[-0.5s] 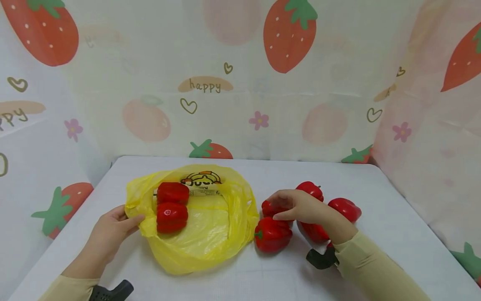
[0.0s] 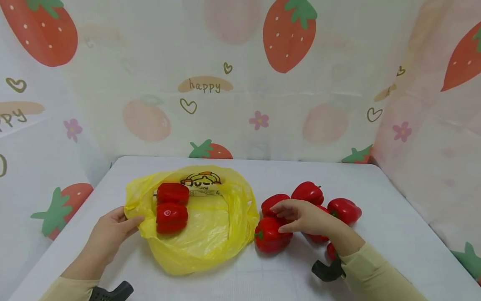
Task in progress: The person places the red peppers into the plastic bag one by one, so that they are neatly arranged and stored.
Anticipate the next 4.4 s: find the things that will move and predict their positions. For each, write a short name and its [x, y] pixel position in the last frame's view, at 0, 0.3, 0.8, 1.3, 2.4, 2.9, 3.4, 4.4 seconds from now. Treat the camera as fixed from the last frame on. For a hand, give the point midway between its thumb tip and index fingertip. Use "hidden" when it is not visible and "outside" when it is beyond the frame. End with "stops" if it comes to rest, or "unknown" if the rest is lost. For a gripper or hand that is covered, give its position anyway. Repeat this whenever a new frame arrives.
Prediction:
red bell pepper: [273, 235] [272, 235] [273, 238] [273, 240] [273, 240] [273, 235] [268, 221] [226, 196]
right hand: [270, 215] [269, 218] [270, 226] [269, 229] [269, 229] [271, 225] [268, 212] [230, 189]

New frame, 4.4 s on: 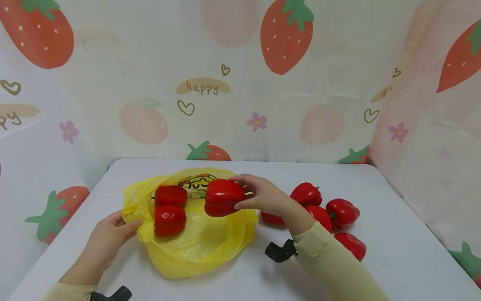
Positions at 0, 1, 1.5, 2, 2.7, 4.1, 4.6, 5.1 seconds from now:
red bell pepper: [225, 197] [179, 207] [170, 216] [166, 224] [170, 240] [173, 246] [178, 246] [178, 246]
right hand: [228, 191] [187, 198] [179, 206] [175, 212] [177, 228] [186, 233] [191, 224] [208, 202]

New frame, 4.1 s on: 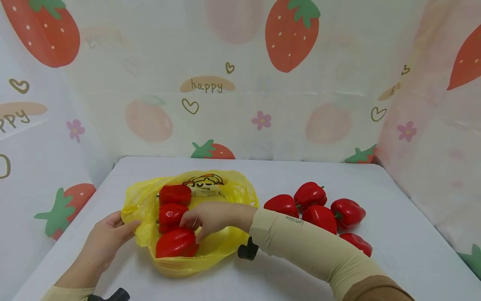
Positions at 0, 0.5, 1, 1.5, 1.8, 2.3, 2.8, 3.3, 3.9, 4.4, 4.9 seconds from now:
red bell pepper: [356, 247] [356, 247] [356, 247] [356, 247] [356, 247] [356, 247] [356, 247] [356, 247] [349, 258] stops
right hand: [190, 231] [195, 223] [212, 201] [246, 192] [267, 192] [304, 198] [330, 215] [340, 233] [342, 239] stops

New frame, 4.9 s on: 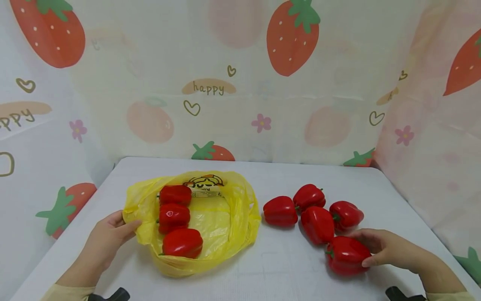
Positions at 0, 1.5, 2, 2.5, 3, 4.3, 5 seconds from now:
red bell pepper: [348, 255] [294, 211] [263, 194] [237, 189] [218, 187] [205, 188] [206, 194]
right hand: [343, 242] [295, 203] [264, 189] [238, 184] [220, 183] [207, 184] [208, 187]

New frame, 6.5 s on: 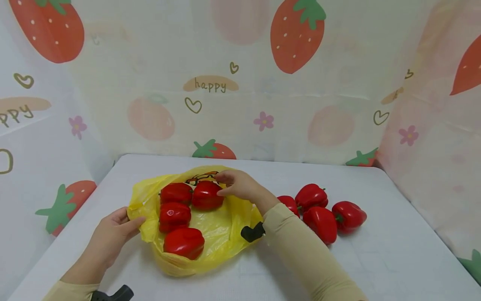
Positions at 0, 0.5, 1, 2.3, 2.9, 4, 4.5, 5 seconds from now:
red bell pepper: [321, 224] [321, 224] [321, 224] [321, 224] [325, 227] [322, 231] [322, 234] [318, 234]
right hand: [215, 183] [226, 177] [254, 175] [319, 203] [314, 212] [310, 221] [314, 226] [312, 226]

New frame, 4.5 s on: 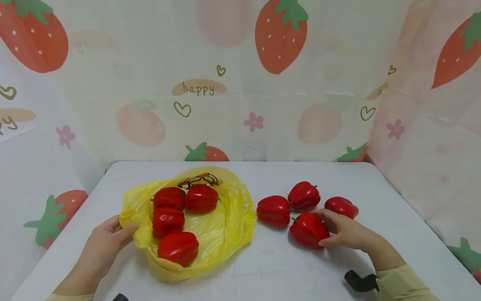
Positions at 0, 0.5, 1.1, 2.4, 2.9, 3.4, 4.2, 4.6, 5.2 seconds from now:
red bell pepper: [309, 231] [306, 230] [309, 231] [253, 198] [233, 191] [214, 195] [197, 208] [195, 210] [193, 213]
right hand: [306, 223] [305, 224] [307, 221] [256, 190] [237, 185] [219, 187] [204, 199] [202, 202] [200, 205]

